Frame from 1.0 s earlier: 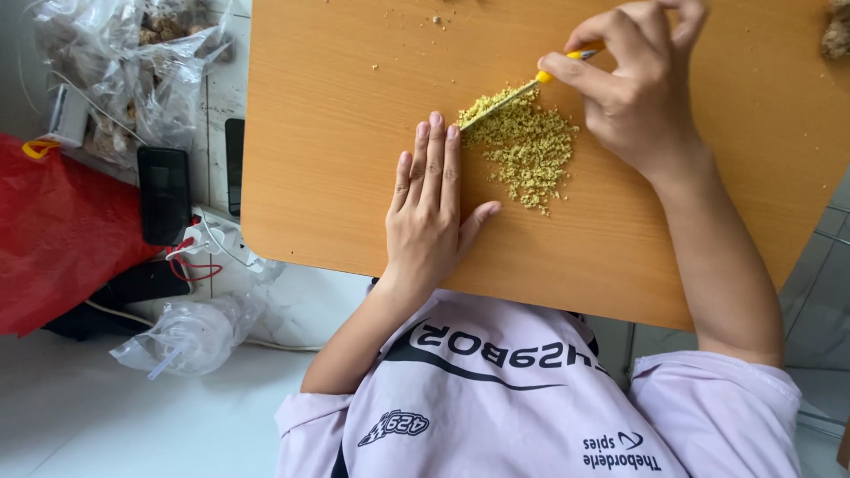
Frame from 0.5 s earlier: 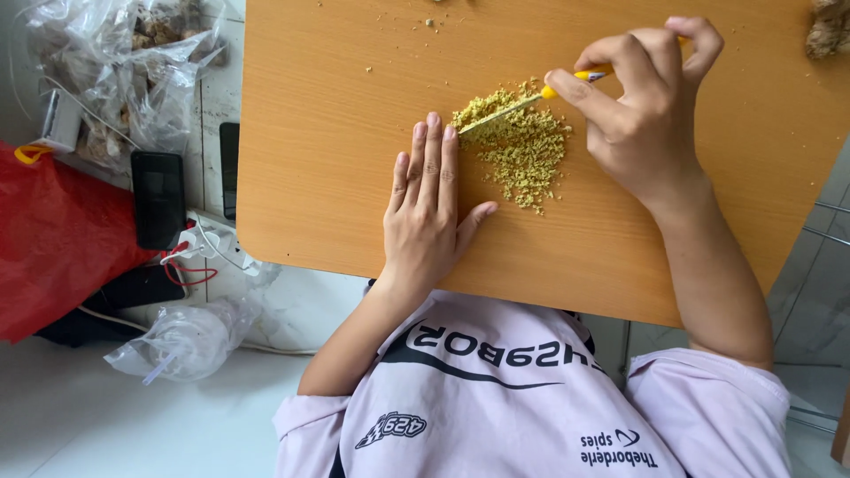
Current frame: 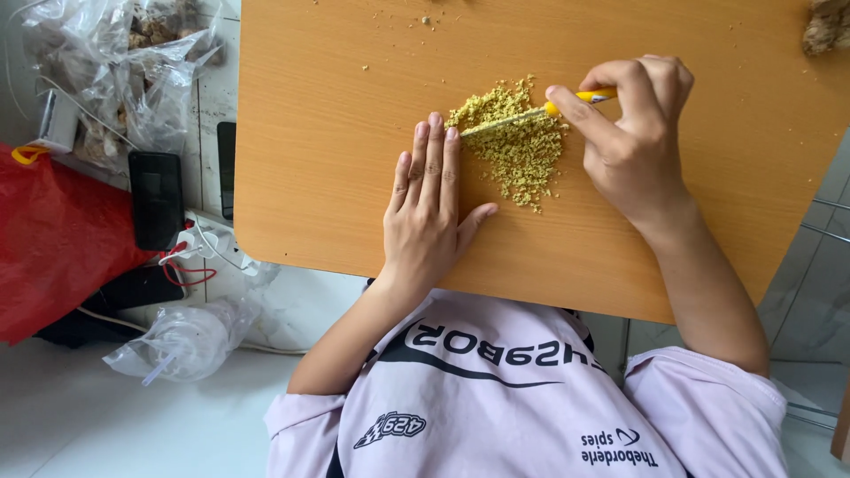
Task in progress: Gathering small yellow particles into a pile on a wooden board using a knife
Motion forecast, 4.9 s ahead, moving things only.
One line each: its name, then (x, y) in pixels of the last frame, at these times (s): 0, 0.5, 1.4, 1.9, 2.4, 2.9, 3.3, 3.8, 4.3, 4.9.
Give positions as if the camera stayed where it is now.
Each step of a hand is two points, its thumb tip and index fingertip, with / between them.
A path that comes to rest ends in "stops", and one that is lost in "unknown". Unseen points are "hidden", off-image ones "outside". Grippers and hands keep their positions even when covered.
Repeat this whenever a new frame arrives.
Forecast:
yellow-handled knife: (549, 109) (551, 118) (565, 131) (565, 145) (567, 151) (581, 171) (580, 201) (580, 212) (581, 215) (580, 203)
left hand: (496, 201)/(452, 132) (496, 202)/(453, 132) (500, 205)/(464, 137) (501, 207)/(468, 137) (504, 206)/(473, 137) (492, 214)/(487, 163) (497, 245)/(493, 192) (501, 255)/(496, 201) (500, 256)/(496, 202) (505, 252)/(493, 194)
right hand: (586, 89)/(551, 91) (577, 98)/(558, 103) (616, 115)/(571, 124) (612, 131)/(572, 139) (597, 138)/(579, 152) (596, 181)/(595, 162) (590, 208)/(591, 194) (591, 218)/(591, 204) (591, 221)/(591, 208) (590, 208)/(591, 194)

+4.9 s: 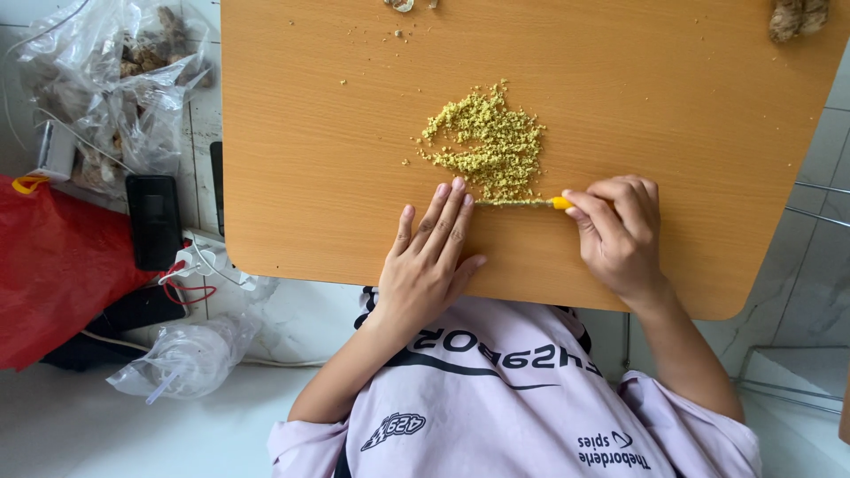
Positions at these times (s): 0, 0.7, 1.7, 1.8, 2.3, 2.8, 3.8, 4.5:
yellow-handled knife: (558, 202) (568, 215) (565, 204) (563, 197) (568, 190) (563, 182) (565, 212) (554, 180)
left hand: (488, 254)/(472, 198) (494, 272)/(488, 215) (496, 267)/(483, 208) (496, 260)/(481, 201) (494, 253)/(481, 194) (498, 255)/(480, 193) (498, 284)/(484, 222) (485, 255)/(467, 194)
right hand: (567, 206)/(567, 192) (583, 219)/(580, 208) (578, 207)/(573, 196) (578, 199)/(573, 188) (581, 195)/(577, 181) (577, 183)/(574, 174) (579, 215)/(574, 204) (572, 175)/(567, 173)

